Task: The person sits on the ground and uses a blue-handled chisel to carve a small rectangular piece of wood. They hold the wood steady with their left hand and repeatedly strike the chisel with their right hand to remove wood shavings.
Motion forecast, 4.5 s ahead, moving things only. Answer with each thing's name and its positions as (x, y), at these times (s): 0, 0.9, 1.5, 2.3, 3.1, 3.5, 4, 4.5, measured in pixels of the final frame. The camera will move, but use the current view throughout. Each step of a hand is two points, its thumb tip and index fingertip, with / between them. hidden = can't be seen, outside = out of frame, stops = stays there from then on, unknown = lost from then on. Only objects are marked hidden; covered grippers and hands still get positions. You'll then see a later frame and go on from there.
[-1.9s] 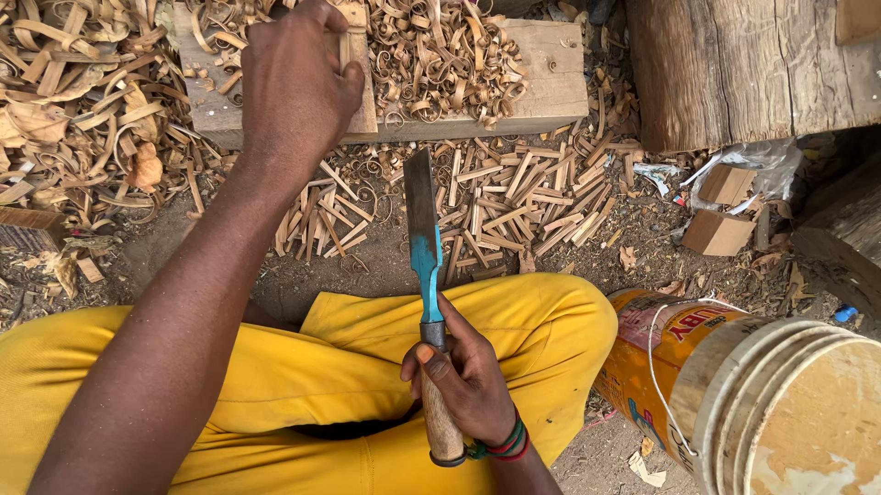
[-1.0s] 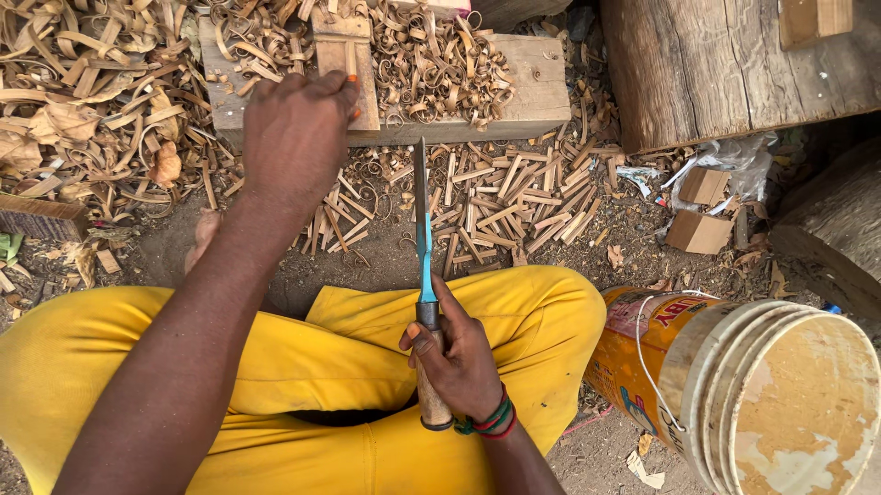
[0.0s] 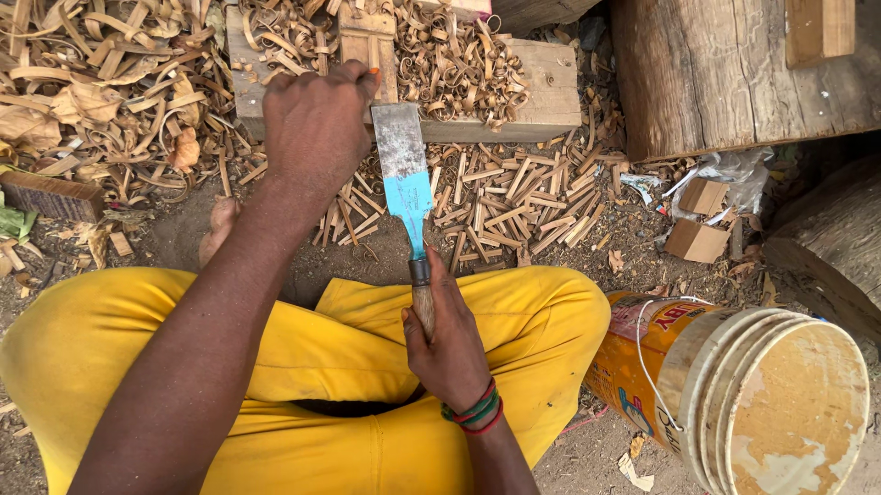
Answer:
wide chisel with blue neck and wooden handle: (414, 231) (398, 229) (403, 226) (403, 223) (404, 225) (390, 154) (380, 166) (428, 219)
left hand: (353, 111)/(362, 75) (347, 110)/(369, 70) (350, 113)/(368, 72) (345, 110)/(366, 72) (440, 203)/(486, 208) (427, 128)/(471, 140) (423, 117)/(470, 120) (322, 55)/(359, 25)
right hand: (408, 312)/(434, 246) (394, 300)/(409, 253) (399, 297)/(413, 253) (402, 290)/(408, 265) (401, 296)/(411, 259) (383, 225)/(394, 178) (372, 234)/(387, 184) (416, 290)/(435, 246)

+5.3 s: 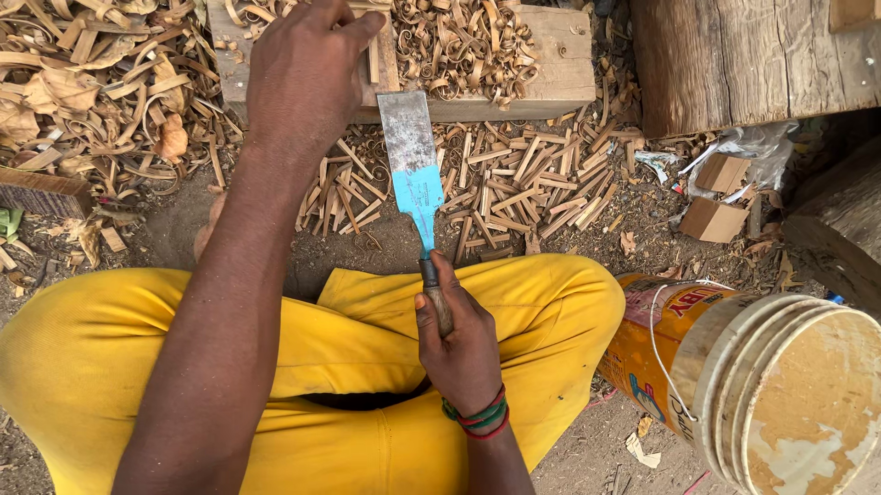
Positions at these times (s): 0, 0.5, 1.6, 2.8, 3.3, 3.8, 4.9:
wide chisel with blue neck and wooden handle: (424, 223) (418, 223) (419, 219) (397, 174) (442, 180) (442, 213) (414, 216)
left hand: (356, 46)/(370, 20) (353, 81)/(376, 61) (344, 104)/(373, 57) (412, 205)/(389, 133) (351, 120)/(358, 79) (378, 116)/(388, 90) (343, 106)/(369, 60)
right hand: (420, 296)/(434, 256) (412, 302)/(428, 252) (417, 297)/(430, 248) (399, 253)/(401, 230) (432, 260)/(452, 215) (437, 286)/(452, 245) (415, 291)/(426, 246)

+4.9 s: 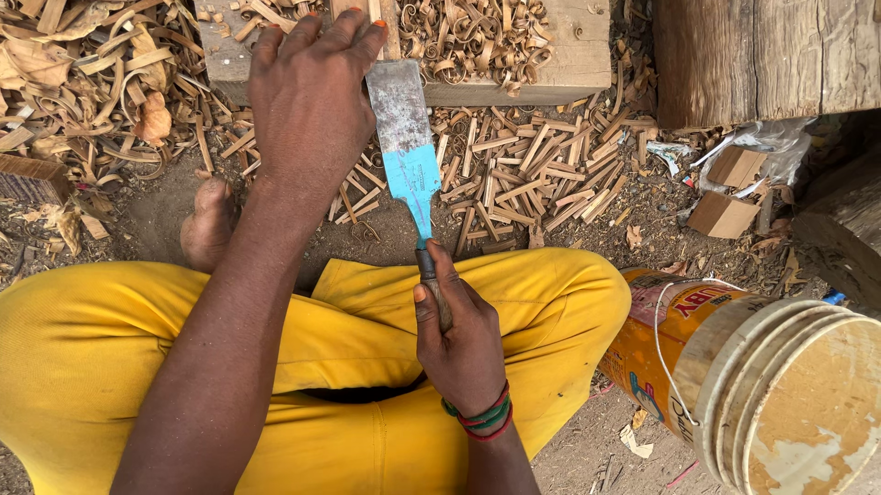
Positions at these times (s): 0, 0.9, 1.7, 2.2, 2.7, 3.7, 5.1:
wide chisel with blue neck and wooden handle: (420, 209) (401, 178) (460, 175) (424, 220) (407, 201) (456, 155) (415, 217)
small thin wooden strip: (376, 16) (376, 26) (376, 26) (382, 35) (375, 21) (381, 26) hidden
left hand: (344, 82)/(374, 30) (398, 143)/(394, 102) (310, 69)/(345, 34) (361, 85)/(372, 43) (348, 90)/(374, 40) (370, 78)/(382, 47) (353, 89)/(374, 34)
right hand: (419, 289)/(432, 242) (392, 267)/(411, 214) (430, 270)/(467, 205) (418, 308)/(434, 253) (402, 290)/(421, 229) (434, 241)/(462, 186) (414, 296)/(429, 249)

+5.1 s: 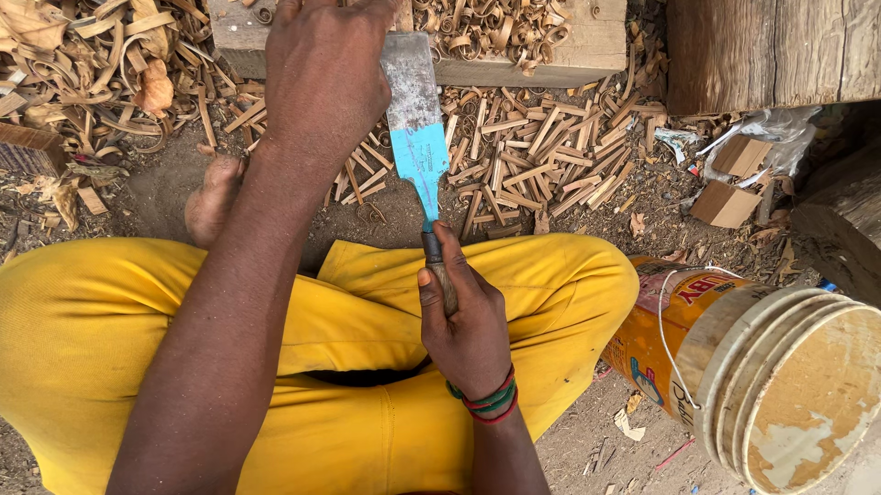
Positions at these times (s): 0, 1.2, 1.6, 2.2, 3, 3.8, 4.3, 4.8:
wide chisel with blue neck and wooden handle: (427, 191) (420, 155) (398, 72) (462, 161) (421, 151) (403, 116) (443, 137) (462, 143)
left hand: (362, 58)/outside (430, 143)/(428, 95) (401, 66)/(403, 45) (328, 50)/(358, 8) (387, 88)/(409, 65) (342, 67)/(371, 11) (396, 44)/(391, 4) (385, 53)/(398, 19)
right hand: (424, 273)/(440, 225) (418, 250)/(431, 203) (395, 166)/(404, 120) (426, 254)/(460, 192) (415, 242)/(432, 184) (394, 206)/(412, 142) (433, 217)/(451, 173) (454, 221)/(475, 178)

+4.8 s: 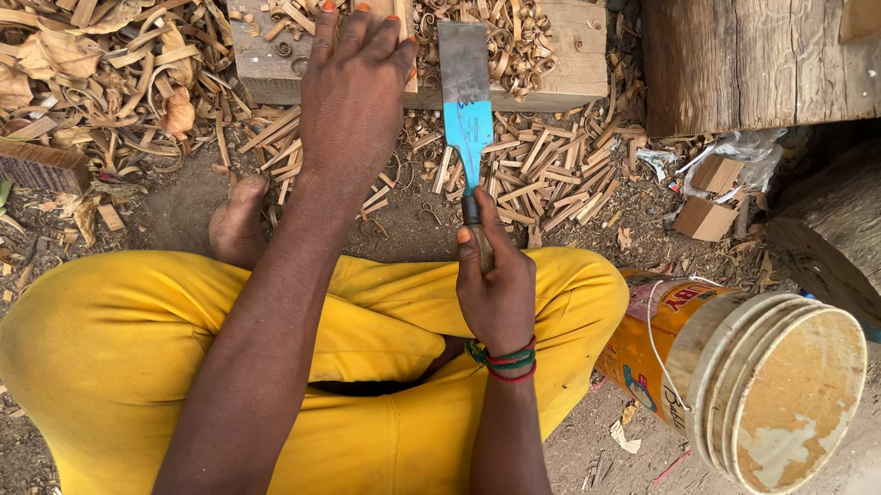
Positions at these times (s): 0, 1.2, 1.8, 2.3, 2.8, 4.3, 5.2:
wide chisel with blue neck and wooden handle: (471, 157) (444, 203) (435, 203) (432, 203) (436, 203) (435, 202) (427, 205)
small thin wooden strip: (401, 16) (394, 33) hidden hidden hidden hidden hidden
left hand: (396, 75)/(409, 45) (385, 89)/(397, 47) (370, 75)/(398, 42) (369, 74)/(396, 38) (373, 71)/(397, 38) (368, 74)/(397, 41) (371, 81)/(395, 34)
right hand: (463, 230)/(482, 190) (435, 285)/(454, 235) (427, 283)/(447, 234) (425, 285)/(443, 233) (430, 284)/(448, 237) (429, 283)/(447, 231) (422, 284)/(439, 233)

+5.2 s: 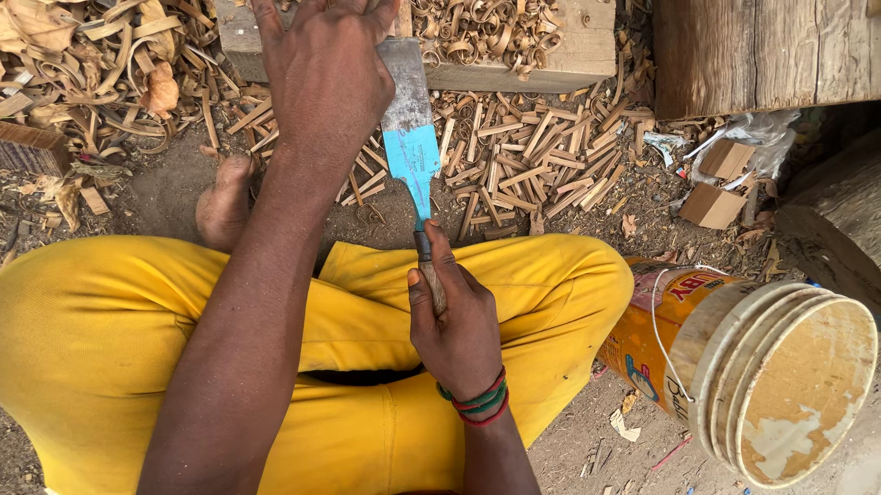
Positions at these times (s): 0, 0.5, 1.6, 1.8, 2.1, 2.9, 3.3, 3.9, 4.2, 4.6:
wide chisel with blue neck and wooden handle: (418, 188) (423, 184) (427, 185) (427, 183) (428, 183) (402, 90) (429, 131) (432, 184) (428, 171) (417, 134)
left hand: (360, 57)/(384, 5) (355, 54)/(382, 6) (353, 52)/outside (354, 53)/outside (355, 51)/outside (400, 57)/(397, 23) (354, 30)/outside (366, 33)/(384, 5) (375, 37)/(393, 4) (401, 71)/(407, 28)
right hand: (413, 272)/(431, 218) (420, 266)/(434, 219) (426, 264)/(437, 223) (427, 264)/(438, 222) (427, 262)/(437, 216) (394, 203)/(407, 153) (422, 210)/(442, 157) (430, 262)/(442, 218) (423, 250)/(432, 202) (405, 225)/(417, 166)

